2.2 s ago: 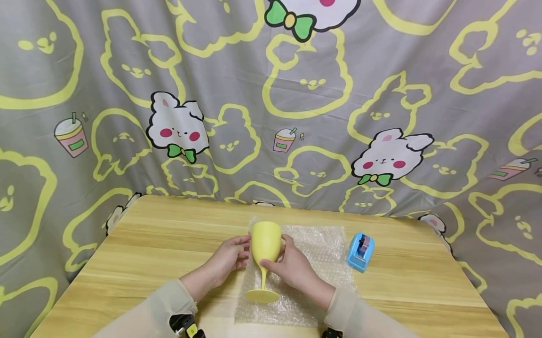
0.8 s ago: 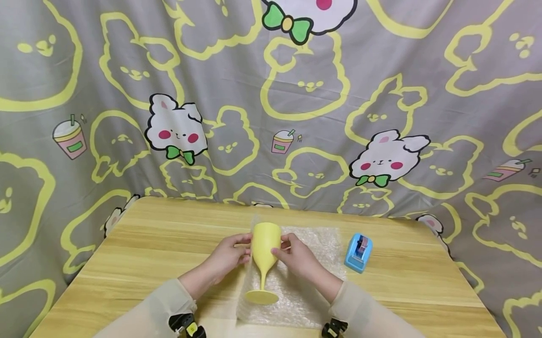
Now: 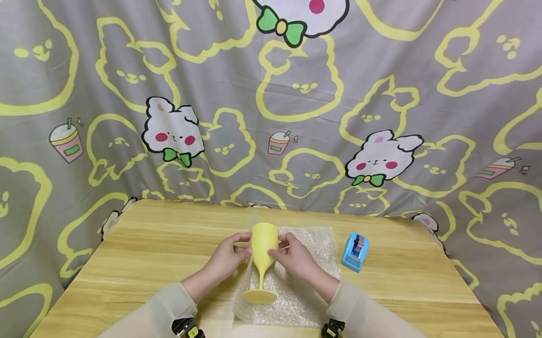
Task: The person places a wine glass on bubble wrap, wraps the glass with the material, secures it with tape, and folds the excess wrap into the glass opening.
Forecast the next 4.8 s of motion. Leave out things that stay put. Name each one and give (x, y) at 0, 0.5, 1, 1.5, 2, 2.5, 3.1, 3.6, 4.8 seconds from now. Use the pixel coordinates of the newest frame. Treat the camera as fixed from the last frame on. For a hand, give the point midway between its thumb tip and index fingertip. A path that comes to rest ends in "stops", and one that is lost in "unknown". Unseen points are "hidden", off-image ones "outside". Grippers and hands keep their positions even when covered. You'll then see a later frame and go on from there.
left hand: (251, 244) (253, 244) (255, 243) (258, 243) (262, 242) (263, 243) (263, 243) (265, 246) (255, 240)

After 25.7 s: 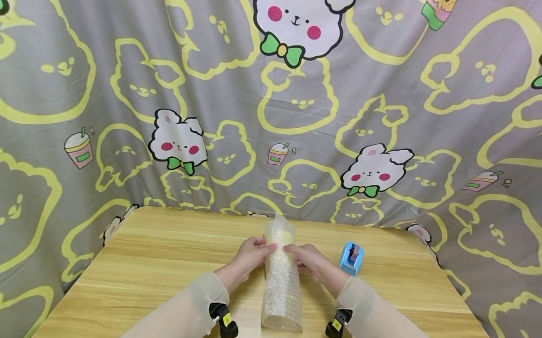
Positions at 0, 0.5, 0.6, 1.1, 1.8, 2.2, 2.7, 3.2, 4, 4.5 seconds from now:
right hand: (284, 255) (291, 255) (291, 255) (287, 254) (292, 251) (301, 245) (332, 245) (356, 253) (356, 266) (355, 264)

